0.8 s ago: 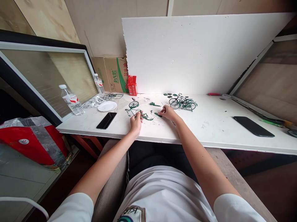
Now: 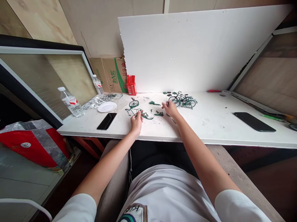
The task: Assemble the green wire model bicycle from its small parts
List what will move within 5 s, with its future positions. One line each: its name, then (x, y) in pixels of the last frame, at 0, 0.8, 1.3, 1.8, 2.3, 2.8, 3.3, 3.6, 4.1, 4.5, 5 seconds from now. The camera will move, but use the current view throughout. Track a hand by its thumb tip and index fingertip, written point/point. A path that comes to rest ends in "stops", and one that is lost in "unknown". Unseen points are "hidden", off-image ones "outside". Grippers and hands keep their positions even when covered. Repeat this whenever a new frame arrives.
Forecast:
partly assembled green model bicycle: (136, 110) (137, 110) (137, 110) (140, 110) (142, 110) (144, 110) (145, 110) (145, 111) (141, 110) (139, 110) (139, 110)
small green chain guard piece: (159, 113) (160, 114) (147, 114) hidden hidden hidden hidden hidden (159, 114) stops
small thin screwdriver: (168, 103) (169, 108) (149, 110) (159, 103) (158, 104) (156, 105) (156, 105) (156, 107) (170, 101) (163, 106) (162, 106)
left hand: (140, 109)/(143, 113) (140, 110)/(142, 113) (141, 110)/(143, 112) (144, 110)/(146, 114) (146, 112)/(148, 117) (147, 113)/(149, 118) (149, 114)/(150, 118) (149, 113)/(150, 118) (146, 112)/(147, 115) stops
right hand: (161, 102)/(167, 105) (162, 112)/(168, 111) (147, 117)/(150, 114) (150, 112)/(158, 108) (149, 111)/(157, 109) (149, 112)/(156, 109) (149, 112)/(156, 110) (149, 113)/(156, 111) (165, 97)/(166, 104) (159, 113)/(163, 110) (160, 116)/(162, 111)

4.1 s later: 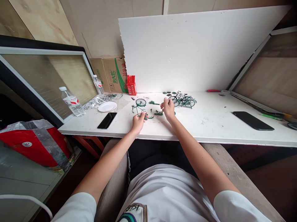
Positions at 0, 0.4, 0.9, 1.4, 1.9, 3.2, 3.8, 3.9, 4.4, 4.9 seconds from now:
small green chain guard piece: (158, 113) (158, 113) (157, 113) (152, 110) (152, 109) (150, 115) stops
small thin screwdriver: (169, 101) (163, 105) (162, 106) (161, 103) (163, 102) (160, 104) (158, 105) stops
left hand: (145, 111)/(147, 114) (143, 110)/(145, 113) (143, 110)/(146, 113) (144, 110)/(146, 114) (145, 110)/(147, 114) (148, 112)/(147, 119) (149, 112)/(150, 118) (150, 113)/(150, 117) (153, 118)/(152, 118) (154, 118)/(151, 120)
right hand: (165, 97)/(166, 103) (159, 112)/(163, 109) (160, 115)/(162, 110) (154, 111)/(162, 108) (154, 110)/(162, 107) (152, 112)/(160, 108) (151, 115)/(159, 109) stops

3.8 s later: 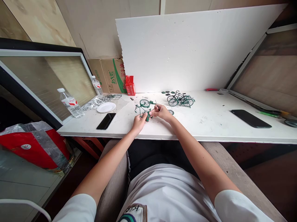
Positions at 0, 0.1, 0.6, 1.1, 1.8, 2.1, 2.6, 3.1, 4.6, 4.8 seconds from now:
small thin screwdriver: (157, 104) (157, 104) (157, 104) (156, 105) (161, 105) (158, 108) (157, 109) stops
left hand: (148, 112)/(149, 118) (148, 112)/(149, 117) (152, 118)/(151, 118) (153, 118)/(150, 120) (149, 117)/(149, 118) stops
right hand: (149, 114)/(158, 109) (150, 114)/(158, 109) (149, 114)/(158, 109) (149, 114)/(158, 110) (155, 108)/(162, 109) (156, 114)/(158, 112) (157, 115)/(158, 113) (154, 115)/(156, 113) stops

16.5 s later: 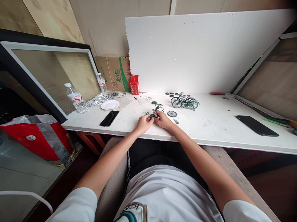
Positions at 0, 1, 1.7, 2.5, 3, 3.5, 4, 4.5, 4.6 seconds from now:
partly assembled green model bicycle: (153, 113) (154, 110) (155, 110) (154, 108) (155, 107) (157, 106) (154, 106) (151, 107) (151, 107)
small thin screwdriver: (157, 114) (158, 113) (159, 112) (162, 109) stops
left hand: (154, 119)/(155, 118) (154, 115)/(153, 119) (152, 115)/(155, 120) (150, 114)/(154, 119) (151, 113)/(155, 119) (151, 111)/(153, 116) (154, 116)/(153, 115) stops
right hand: (154, 119)/(157, 118) (155, 115)/(158, 116) (155, 113)/(159, 115) (154, 112)/(161, 112) (155, 111)/(164, 111) (156, 110)/(164, 111) (155, 112)/(163, 112) stops

